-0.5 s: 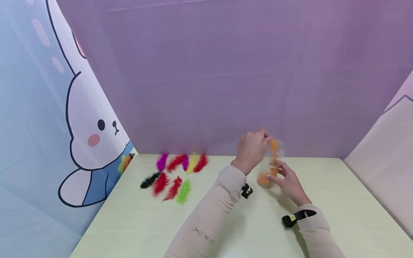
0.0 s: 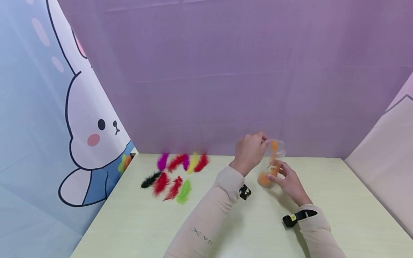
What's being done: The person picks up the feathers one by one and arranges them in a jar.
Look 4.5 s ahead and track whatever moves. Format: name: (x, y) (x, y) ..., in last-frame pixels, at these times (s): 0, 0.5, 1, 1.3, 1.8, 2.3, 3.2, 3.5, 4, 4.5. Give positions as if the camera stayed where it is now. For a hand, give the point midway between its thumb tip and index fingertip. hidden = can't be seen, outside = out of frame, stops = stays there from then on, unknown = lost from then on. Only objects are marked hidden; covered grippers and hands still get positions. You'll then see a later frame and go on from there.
orange feather: (275, 149) (271, 172) stops
lime green feather: (184, 191) (184, 191) (184, 191) (184, 191) (184, 191) (184, 191) (187, 191) (193, 188) (203, 180) (208, 177)
left hand: (268, 141) (272, 145) (257, 154) (242, 168) (208, 173) (188, 177) (186, 178) (192, 171) (196, 164) (202, 162)

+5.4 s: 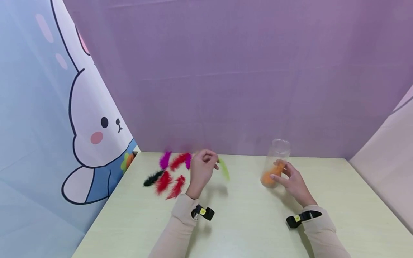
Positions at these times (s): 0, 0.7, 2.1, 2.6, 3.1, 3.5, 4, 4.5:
lime green feather: (224, 168) (238, 161) (262, 144) (265, 140) (269, 141) (272, 142) (274, 145) (268, 175)
left hand: (216, 156) (228, 152) (248, 136) (251, 133) (257, 133) (263, 134) (269, 136) (269, 141)

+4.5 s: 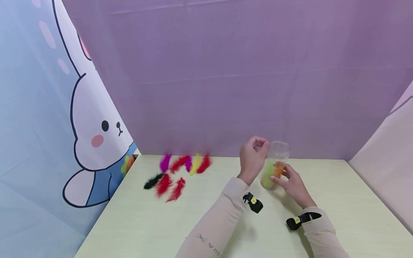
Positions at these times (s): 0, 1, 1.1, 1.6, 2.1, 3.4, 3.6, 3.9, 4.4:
slender red feather: (177, 190) (177, 190) (177, 190) (177, 190) (177, 190) (185, 184) (187, 181) (193, 175) (198, 173)
left hand: (268, 142) (230, 167) (226, 170) (195, 175) (179, 182) (186, 176) (188, 172) (191, 169) (194, 168)

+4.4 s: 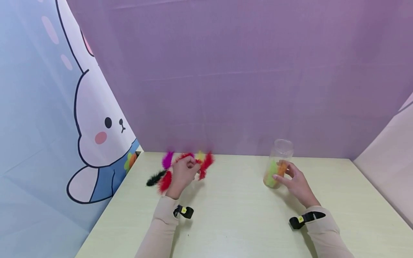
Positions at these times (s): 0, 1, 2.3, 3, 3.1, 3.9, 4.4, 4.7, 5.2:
slender red feather: (202, 171) (205, 173) (227, 166) (243, 153) (245, 152) (262, 139) (268, 137) (270, 140) (273, 144)
left hand: (197, 166) (198, 163) (217, 159) (232, 152) (234, 151) (250, 142) (257, 141) (260, 143) (264, 144)

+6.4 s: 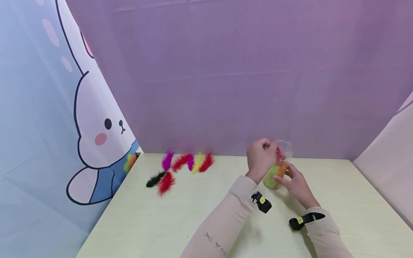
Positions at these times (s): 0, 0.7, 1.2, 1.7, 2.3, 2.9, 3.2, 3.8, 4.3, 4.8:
slender red feather: (279, 153) (277, 154) (275, 168) stops
left hand: (274, 146) (273, 144) (265, 149) (243, 157) (212, 163) (199, 169) (196, 171) (196, 174) stops

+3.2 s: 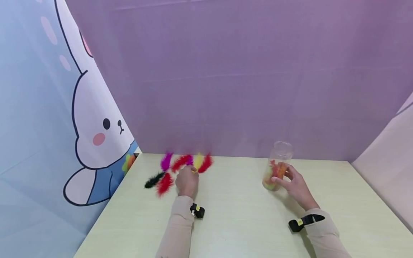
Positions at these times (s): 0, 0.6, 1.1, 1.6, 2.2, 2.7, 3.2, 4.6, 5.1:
broad red feather: (206, 163) (206, 163) (206, 165) (207, 165) (211, 163) (215, 163) (220, 161) (234, 153) (241, 150)
left hand: (195, 172) (195, 175) (197, 174) (197, 175) (201, 167) (205, 162) (210, 160) (219, 157) (226, 154)

